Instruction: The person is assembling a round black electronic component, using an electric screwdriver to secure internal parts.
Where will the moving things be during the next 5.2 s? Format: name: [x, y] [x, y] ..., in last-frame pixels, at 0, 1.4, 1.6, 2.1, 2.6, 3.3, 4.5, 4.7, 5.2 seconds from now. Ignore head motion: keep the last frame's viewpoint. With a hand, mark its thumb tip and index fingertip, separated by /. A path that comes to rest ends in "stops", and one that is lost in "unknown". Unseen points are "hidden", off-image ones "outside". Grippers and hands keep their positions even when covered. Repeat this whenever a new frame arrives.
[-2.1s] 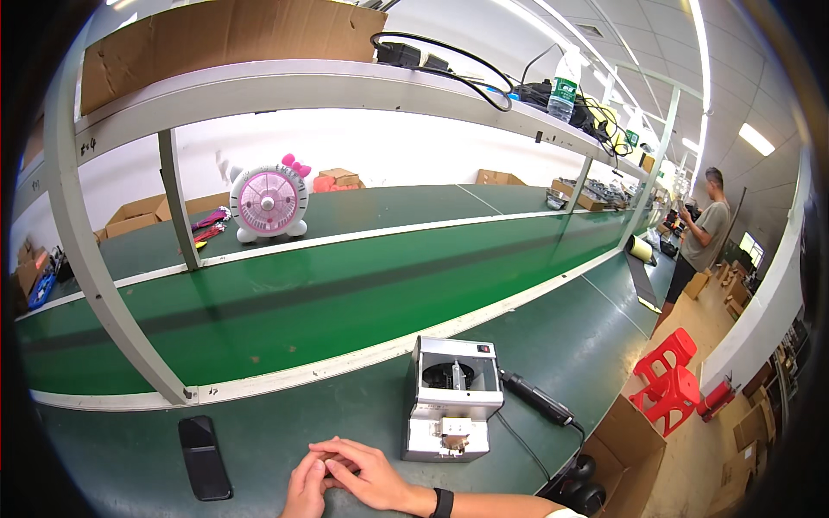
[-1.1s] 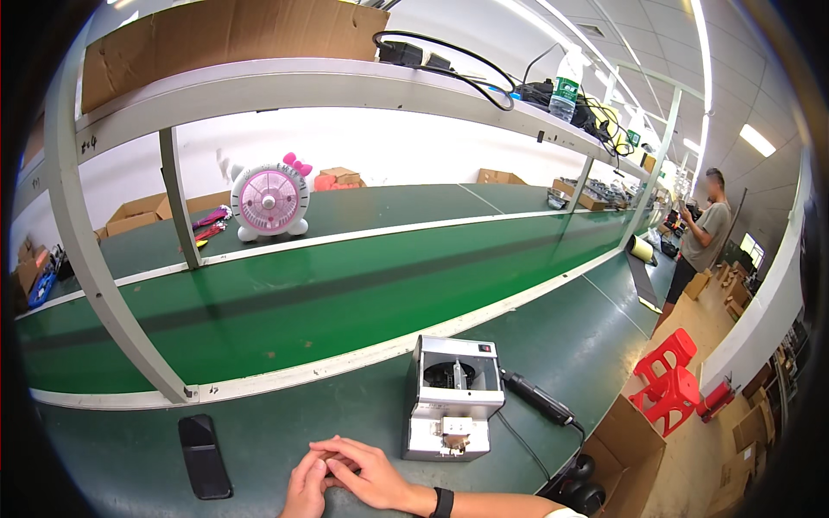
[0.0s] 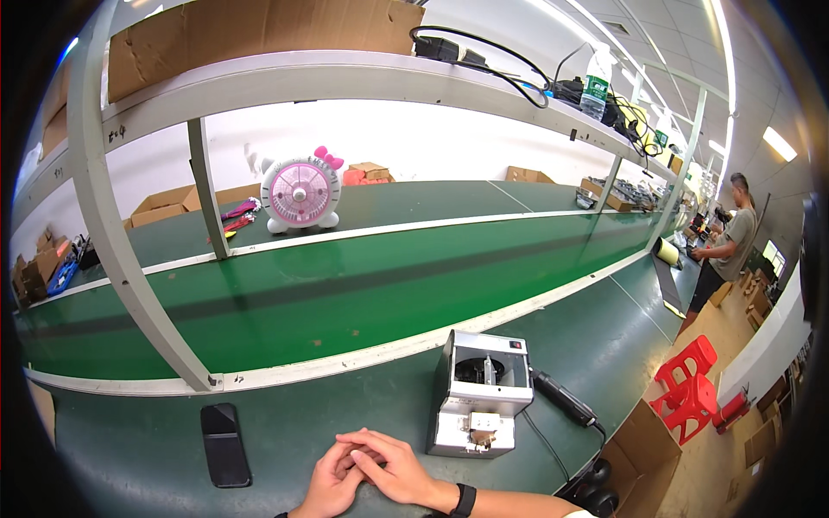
left hand: [364, 461]/[362, 432] [353, 478]/[374, 488] [365, 480]/[383, 481] [364, 464]/[373, 472] [358, 467]/[392, 496] [346, 460]/[353, 464] [357, 456]/[354, 447] [360, 457]/[357, 447] [346, 452]/[343, 444]
right hand: [358, 453]/[342, 436] [374, 443]/[338, 464] [399, 427]/[372, 457] [390, 435]/[379, 455] [361, 491]/[361, 505] [376, 456]/[371, 447] [374, 443]/[357, 439] [376, 450]/[362, 446] [371, 446]/[369, 412]

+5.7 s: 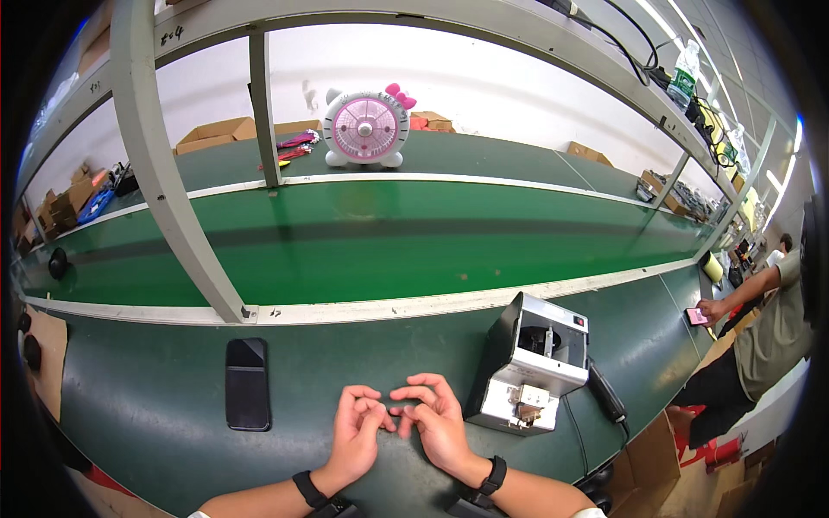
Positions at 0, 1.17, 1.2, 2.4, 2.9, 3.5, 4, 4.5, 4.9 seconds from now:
left hand: [383, 407]/[379, 394] [381, 418]/[367, 385] [379, 419]/[368, 386] [392, 413]/[391, 410] stops
right hand: [411, 410]/[411, 376] [412, 410]/[418, 369] [413, 413]/[417, 372] [399, 409]/[397, 403] [398, 409]/[395, 406] [396, 410]/[392, 406] stops

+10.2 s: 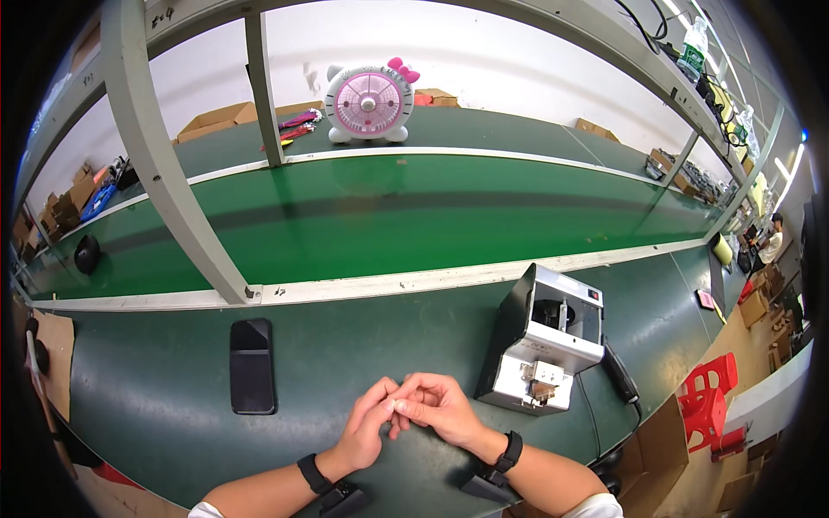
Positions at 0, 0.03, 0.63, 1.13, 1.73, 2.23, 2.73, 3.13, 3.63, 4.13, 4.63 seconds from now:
black smartphone: [253, 366] [253, 366] [253, 366] [253, 366] [254, 348] [273, 365] stops
left hand: [391, 397]/[402, 407] [391, 397]/[402, 406] [391, 388]/[406, 401] [302, 347]/[277, 330] [270, 350]/[235, 324] [363, 381]/[359, 359] [381, 377]/[392, 381] [376, 374]/[385, 384] [374, 370]/[384, 375] [373, 370]/[390, 380] [393, 388]/[403, 386]
right hand: [400, 402]/[392, 402] [400, 402]/[392, 402] [399, 398]/[394, 396] [396, 384]/[392, 384] [390, 389]/[388, 389] [385, 385]/[376, 392] [394, 383]/[378, 397] [390, 378]/[379, 399] [386, 376]/[381, 408] [392, 383]/[372, 398] [392, 376]/[373, 389]

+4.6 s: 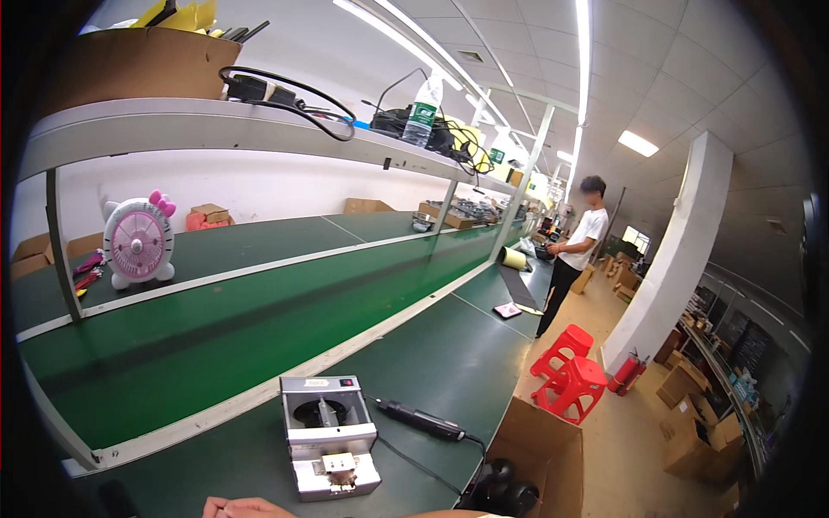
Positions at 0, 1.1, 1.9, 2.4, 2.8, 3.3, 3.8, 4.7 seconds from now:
right hand: [228, 505]/outside [225, 504]/outside [227, 505]/outside [224, 514]/outside [228, 508]/outside [231, 508]/outside [247, 506]/outside [245, 504]/outside

